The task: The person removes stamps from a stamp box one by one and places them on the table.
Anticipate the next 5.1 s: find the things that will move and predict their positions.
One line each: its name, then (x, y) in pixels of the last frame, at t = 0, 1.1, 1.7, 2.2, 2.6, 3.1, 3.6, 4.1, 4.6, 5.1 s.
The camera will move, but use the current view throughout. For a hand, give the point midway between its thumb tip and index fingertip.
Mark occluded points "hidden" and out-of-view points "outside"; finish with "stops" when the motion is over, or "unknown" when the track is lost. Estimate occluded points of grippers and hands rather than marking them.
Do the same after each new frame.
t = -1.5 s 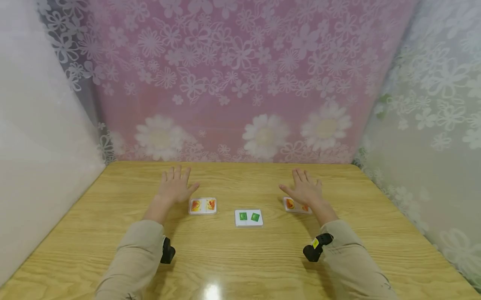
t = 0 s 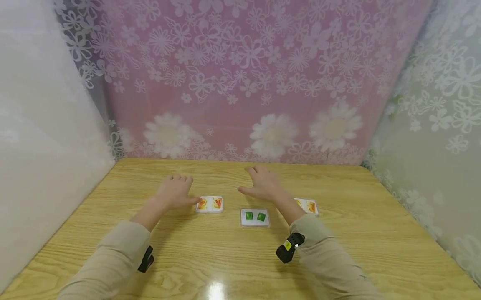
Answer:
clear plastic box lid: (210, 203) (210, 203) (210, 204) (210, 204) (211, 203) (211, 203) (211, 203) (211, 203) (215, 201) (225, 198)
left hand: (201, 190) (206, 204) stops
right hand: (246, 178) (222, 199) (219, 202) (218, 204) (219, 205) (219, 205) (219, 205) (220, 203) (226, 201) (233, 198)

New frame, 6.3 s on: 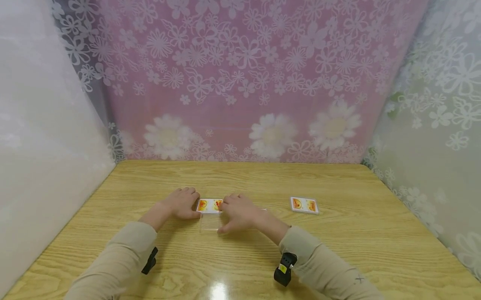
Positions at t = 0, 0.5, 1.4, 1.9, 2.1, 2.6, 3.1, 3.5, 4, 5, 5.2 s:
clear plastic box lid: (213, 221) (210, 229) stops
right hand: (224, 220) (220, 228) (219, 232) (219, 223) (221, 220) (228, 210) (229, 202) (226, 201) (223, 202) stops

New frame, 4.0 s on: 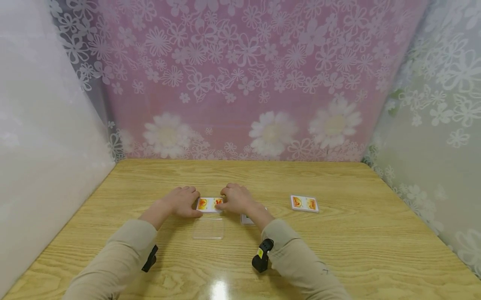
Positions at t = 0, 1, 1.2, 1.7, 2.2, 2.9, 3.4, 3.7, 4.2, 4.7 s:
orange and yellow stamp: (218, 203) (218, 203) (218, 203) (217, 202) (217, 200) (218, 198) (221, 192) stops
right hand: (224, 200) (223, 203) (223, 202) (224, 202) (225, 199) (228, 194) (232, 189) stops

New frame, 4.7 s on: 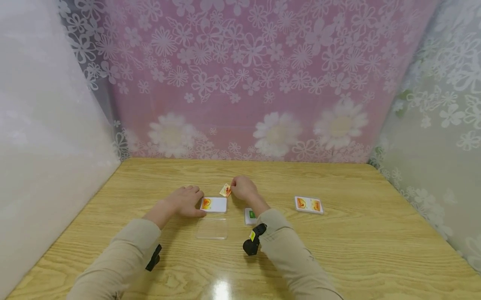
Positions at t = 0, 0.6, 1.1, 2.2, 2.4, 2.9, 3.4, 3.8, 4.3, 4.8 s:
right hand: (237, 189) (237, 189) (236, 186) (216, 195) (215, 198) (213, 201) (214, 202) (214, 201) (216, 198) (219, 197)

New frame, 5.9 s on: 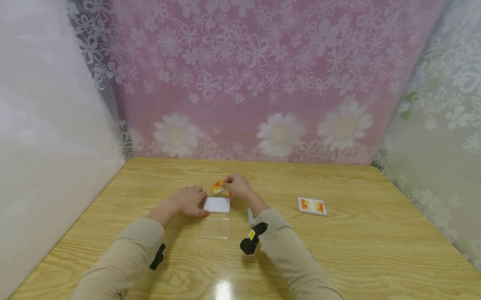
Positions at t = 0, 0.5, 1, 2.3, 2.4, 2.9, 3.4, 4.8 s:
left hand: (213, 205) (213, 205) (213, 206) (211, 199) (209, 197) (201, 196) (210, 205) (216, 230)
right hand: (227, 185) (224, 188) (226, 191) (227, 182) (227, 181) (232, 192) (233, 210) (232, 231)

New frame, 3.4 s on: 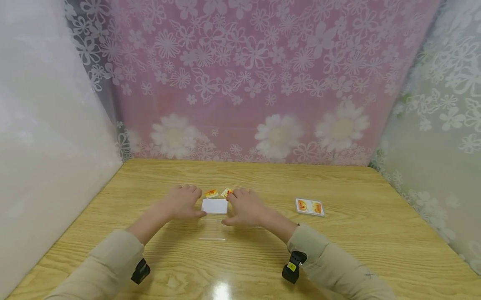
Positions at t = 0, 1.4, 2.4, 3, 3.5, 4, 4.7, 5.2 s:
clear plastic box lid: (213, 229) (215, 229) (217, 214) (216, 209) (215, 205) stops
left hand: (208, 206) (214, 232) (216, 215) (215, 210) (214, 206) stops
right hand: (231, 211) (230, 232) (230, 216) (229, 209) (228, 206) stops

